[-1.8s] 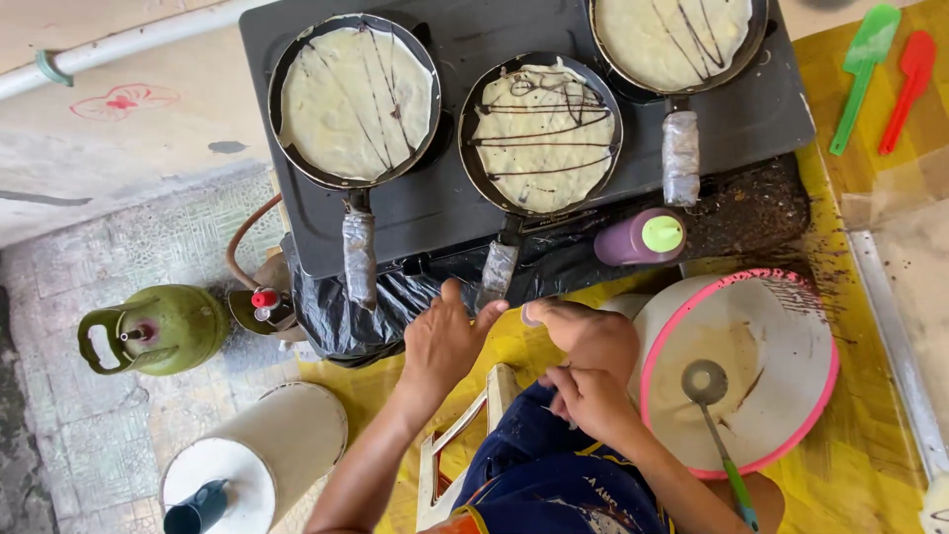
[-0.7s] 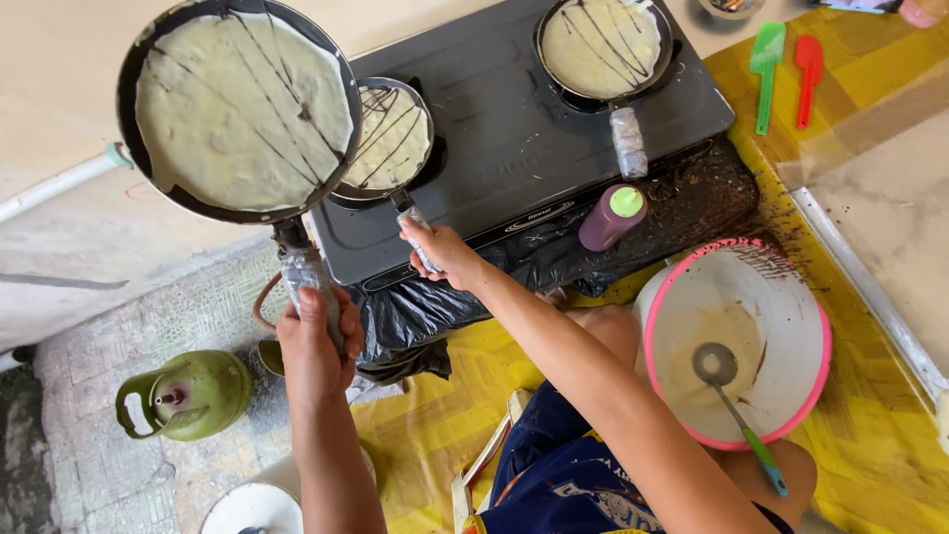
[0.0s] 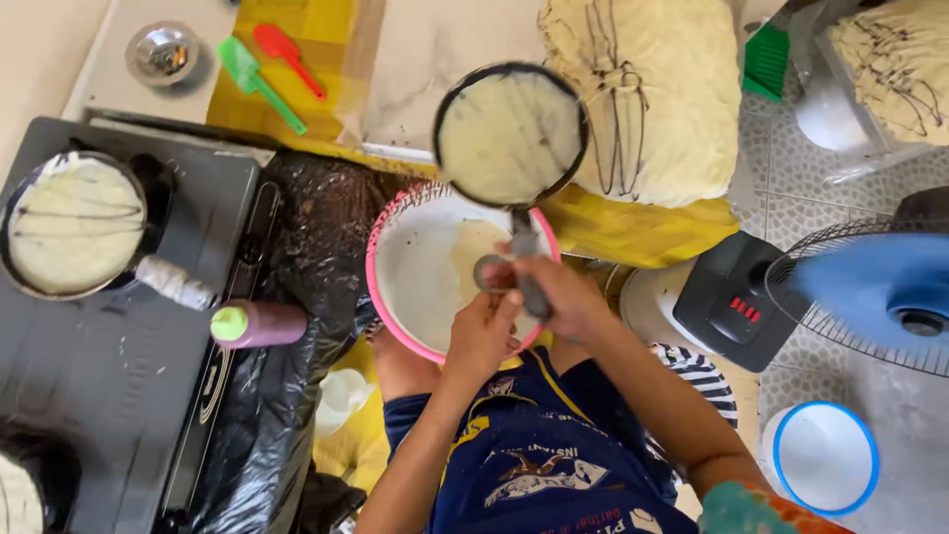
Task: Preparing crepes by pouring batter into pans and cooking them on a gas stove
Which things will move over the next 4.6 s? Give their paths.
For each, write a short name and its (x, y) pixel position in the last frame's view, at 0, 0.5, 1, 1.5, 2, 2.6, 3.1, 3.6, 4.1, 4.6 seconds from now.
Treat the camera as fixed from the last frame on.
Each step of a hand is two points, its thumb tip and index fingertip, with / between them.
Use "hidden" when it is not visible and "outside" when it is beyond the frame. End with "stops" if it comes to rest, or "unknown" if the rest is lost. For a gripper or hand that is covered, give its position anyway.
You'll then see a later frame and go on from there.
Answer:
small black frying pan with wrapped handle: (510, 135) (608, 33) (429, 90) (62, 520) (374, 338) (433, 316) (139, 447) (261, 375) (395, 321) (382, 324)
purple squeeze bottle with green cap: (259, 323) (259, 323) (259, 323) (249, 327) (465, 346) (519, 331) (314, 316) (281, 333) (251, 349) (251, 349)
metal ladle with green handle: (497, 276) (497, 276) (497, 276) (497, 276) (497, 276) (497, 276) (497, 276) (509, 300) (520, 277) (527, 282)
left hand: (508, 298)/(500, 321) (529, 298)/(520, 319) (507, 276)/(473, 249) (294, 533)/outside (421, 435)/(422, 460) (464, 411)/(465, 431) (317, 505)/(330, 521) (371, 500)/(368, 503) (421, 427)/(418, 458) (408, 426)/(408, 457)
right hand: (516, 264)/(497, 250) (687, 115)/(690, 64) (531, 180)/(514, 227) (244, 374)/(253, 290) (446, 380)/(439, 322) (503, 353)/(507, 305) (311, 355)/(309, 294) (477, 319)/(477, 299) (556, 304)/(556, 284) (557, 298)/(548, 285)

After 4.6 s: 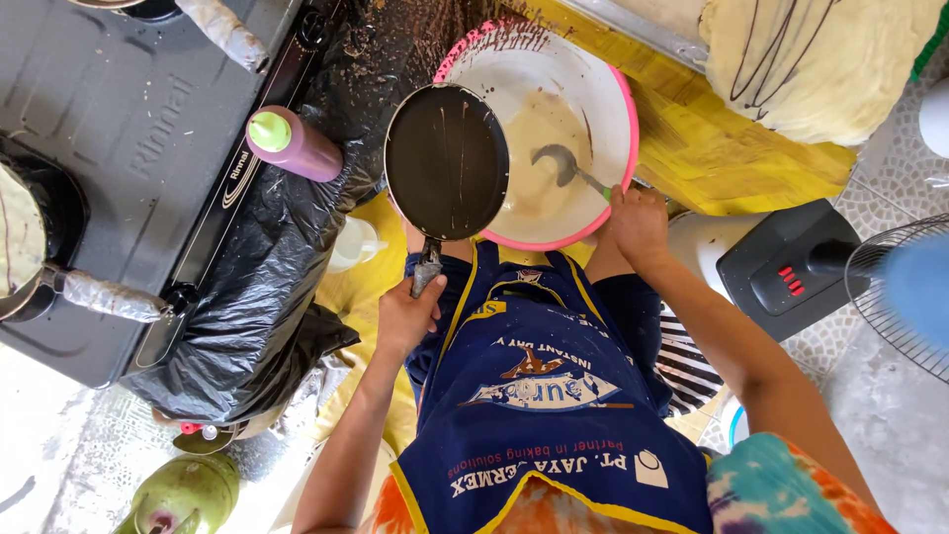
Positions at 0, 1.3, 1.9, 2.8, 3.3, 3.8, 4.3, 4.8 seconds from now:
small black frying pan with wrapped handle: (446, 162) (462, 104) (500, 60) (574, 143) (518, 139) (541, 150) (508, 122) (425, 139)
small black frying pan with wrapped handle: (18, 237) (18, 237) (18, 237) (18, 237) (18, 237) (18, 237) (18, 237) outside
metal ladle with green handle: (590, 179) (591, 109) (585, 149) (661, 130) (645, 176) (593, 207) stops
left hand: (442, 278)/(433, 307) (443, 197)/(443, 227) (495, 200)/(503, 225) (517, 250)/(510, 271) (473, 233)/(445, 241) (445, 229)/(443, 237) (491, 222)/(484, 251) (388, 261)/(397, 279)
right hand: (621, 204)/(616, 187) (665, 188)/(659, 140) (676, 226)/(658, 180) (709, 221)/(718, 177) (683, 223)/(681, 198) (626, 221)/(623, 214) (489, 228)/(478, 205) (48, 295)/(90, 302)

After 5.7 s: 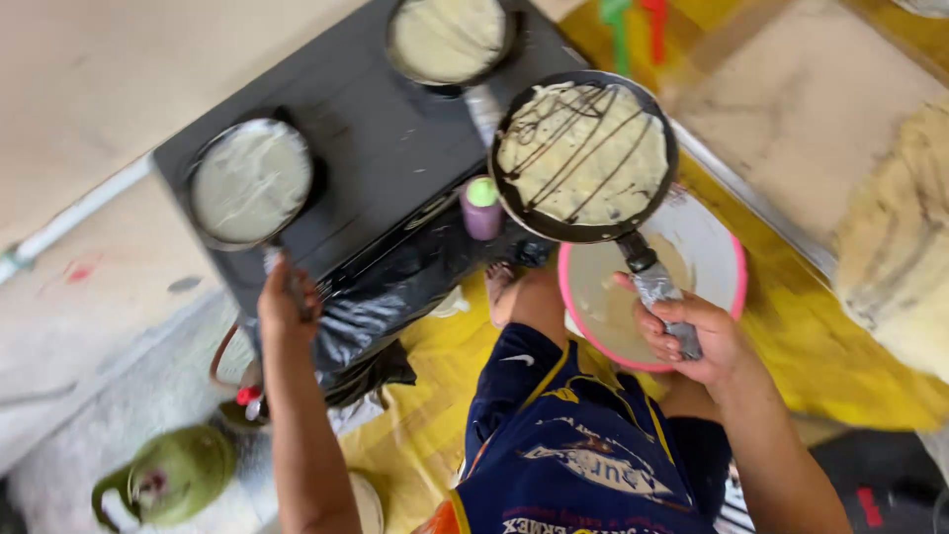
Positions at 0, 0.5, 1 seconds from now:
small black frying pan with wrapped handle: (249, 181) (309, 177) (405, 170)
small black frying pan with wrapped handle: (583, 156) outside outside
right hand: (658, 309)/(622, 292) (919, 320)/(918, 331) outside

